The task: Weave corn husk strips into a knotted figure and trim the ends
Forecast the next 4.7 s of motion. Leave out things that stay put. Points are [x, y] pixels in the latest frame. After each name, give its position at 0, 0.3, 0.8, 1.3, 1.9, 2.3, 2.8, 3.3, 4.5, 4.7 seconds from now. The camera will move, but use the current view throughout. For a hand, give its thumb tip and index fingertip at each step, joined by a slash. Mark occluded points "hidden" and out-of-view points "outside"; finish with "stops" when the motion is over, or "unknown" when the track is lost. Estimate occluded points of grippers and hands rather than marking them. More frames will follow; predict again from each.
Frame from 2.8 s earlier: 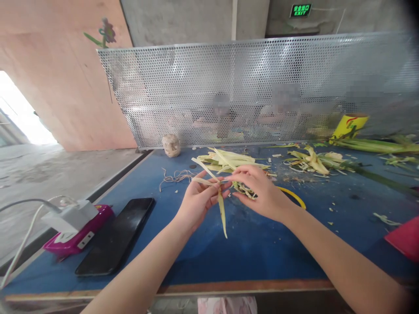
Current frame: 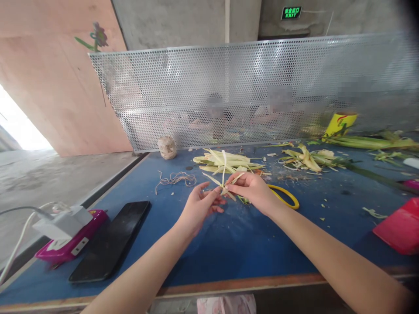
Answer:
left hand: [223, 189]/[211, 178] [225, 191]/[210, 176] [231, 195]/[212, 174] [225, 193]/[219, 186] [226, 200]/[211, 179] [223, 189]/[209, 172] [223, 191]/[212, 173] [224, 192]/[214, 175] [225, 196]/[214, 179] [227, 199]/[216, 180]
right hand: [225, 187]/[228, 185] [225, 189]/[226, 187] [222, 191]/[231, 186] [231, 195]/[225, 193] [229, 200]/[225, 203] [230, 188]/[228, 193] [231, 188]/[233, 193] [228, 189]/[226, 185] [228, 197]/[226, 200] [227, 197]/[225, 198]

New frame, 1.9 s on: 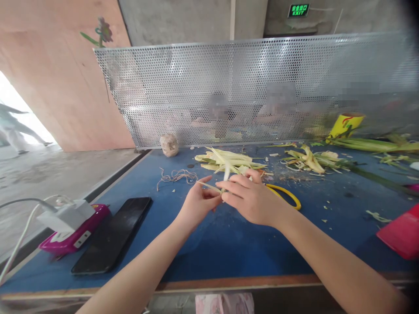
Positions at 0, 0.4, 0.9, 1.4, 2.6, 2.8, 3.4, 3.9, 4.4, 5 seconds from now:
left hand: [227, 199]/[212, 178] [225, 187]/[211, 170] [224, 189]/[214, 171] [226, 190]/[215, 173] [226, 195]/[215, 178] [229, 197]/[218, 179] [229, 189]/[223, 177] [225, 187]/[215, 170] [223, 186]/[214, 173] [220, 183]/[214, 173]
right hand: [230, 199]/[226, 201] [232, 187]/[230, 191] [233, 187]/[234, 191] [229, 188]/[228, 184] [229, 195]/[228, 198] [228, 195]/[227, 196] [227, 192]/[230, 177] [226, 196]/[228, 168] [226, 190]/[221, 185] [228, 194]/[222, 196]

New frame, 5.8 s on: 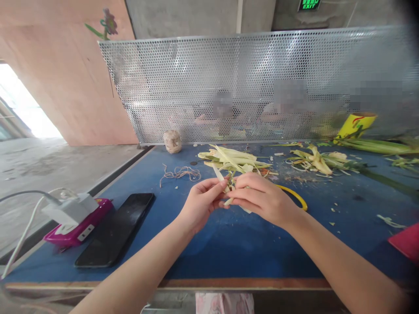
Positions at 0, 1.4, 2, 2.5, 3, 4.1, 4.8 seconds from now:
knotted corn husk figure: [228, 187] [226, 187] [230, 183] [229, 182] [232, 183] [235, 183] [238, 177]
left hand: [230, 183]/[231, 183] [227, 184]/[225, 173] [233, 187]/[224, 167] [233, 193]/[206, 159] [234, 191]/[204, 157] [234, 190]/[210, 166] [238, 194]/[217, 165]
right hand: [237, 201]/[228, 201] [235, 193]/[228, 193] [240, 188]/[232, 189] [240, 190]/[229, 187] [243, 191]/[238, 189] [236, 191]/[231, 179] [243, 177]/[242, 171]

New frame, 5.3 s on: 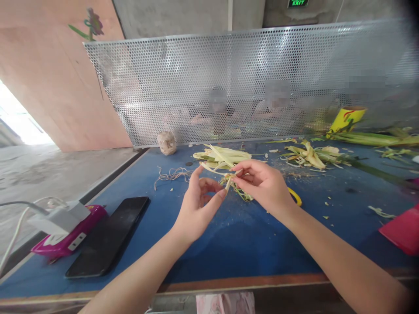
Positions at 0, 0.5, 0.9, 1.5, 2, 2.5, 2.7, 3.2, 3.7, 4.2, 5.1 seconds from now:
knotted corn husk figure: [230, 177] [214, 190] [213, 190] [213, 188] [211, 187] [210, 184] [214, 187] [222, 188] [227, 185] [229, 185] [225, 190]
left hand: [226, 192]/[209, 166] [212, 177]/[213, 166] [210, 178]/[213, 164] [222, 186]/[217, 166] [218, 182]/[213, 165] [207, 172]/[205, 161] [215, 178]/[210, 163] [221, 188]/[205, 155] [224, 187]/[200, 153] [226, 190]/[210, 163] [222, 184]/[196, 158]
right hand: [233, 180]/[232, 173] [224, 194]/[217, 189] [224, 192]/[222, 194] [224, 191]/[221, 184] [229, 205]/[223, 184] [233, 208]/[225, 191] [224, 202]/[218, 190] [221, 192]/[220, 194] [224, 187]/[223, 186] [226, 185]/[227, 188] [222, 192]/[224, 197]

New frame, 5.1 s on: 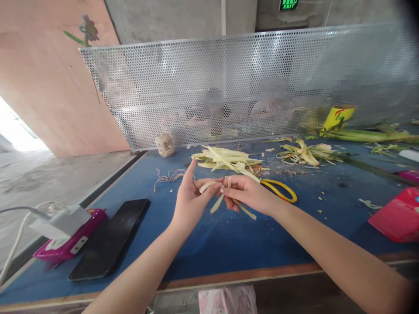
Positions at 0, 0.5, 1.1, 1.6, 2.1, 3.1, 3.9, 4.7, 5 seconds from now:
knotted corn husk figure: [223, 188] [228, 182] [230, 179] [224, 189] [223, 189] [217, 185] [220, 189] stops
left hand: [220, 183]/[195, 159] [224, 187]/[199, 162] [227, 191]/[201, 160] [228, 191]/[201, 162] [228, 188]/[205, 163] [224, 186]/[199, 159] [219, 181]/[205, 161] [221, 186]/[190, 156] [219, 184]/[191, 156]
right hand: [220, 190]/[222, 195] [223, 185]/[223, 183] [228, 177]/[230, 181] [224, 184]/[210, 186] [225, 184]/[215, 179] [225, 193]/[215, 181] [227, 204]/[213, 188] [219, 191]/[221, 198] [218, 193]/[219, 198]

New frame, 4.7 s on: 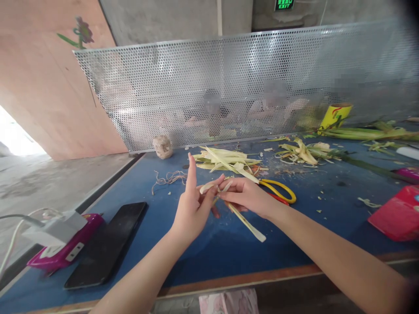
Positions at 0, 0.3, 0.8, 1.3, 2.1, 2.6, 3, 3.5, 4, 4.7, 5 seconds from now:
left hand: [219, 189]/[187, 158] [217, 187]/[188, 158] [222, 199]/[191, 161] [224, 197]/[190, 160] [228, 195]/[209, 170] [230, 198]/[219, 176] [221, 192]/[206, 177] [218, 188]/[205, 176] [216, 187]/[203, 171] [219, 195]/[207, 172] [218, 192]/[207, 172]
right hand: [216, 194]/[219, 200] [216, 195]/[217, 200] [218, 193]/[219, 193] [223, 180]/[224, 193] [222, 188]/[228, 188] [222, 183]/[231, 187] [236, 192]/[233, 192] [219, 211]/[216, 216] [224, 185]/[221, 186] [221, 190]/[224, 190] [221, 191]/[224, 191]

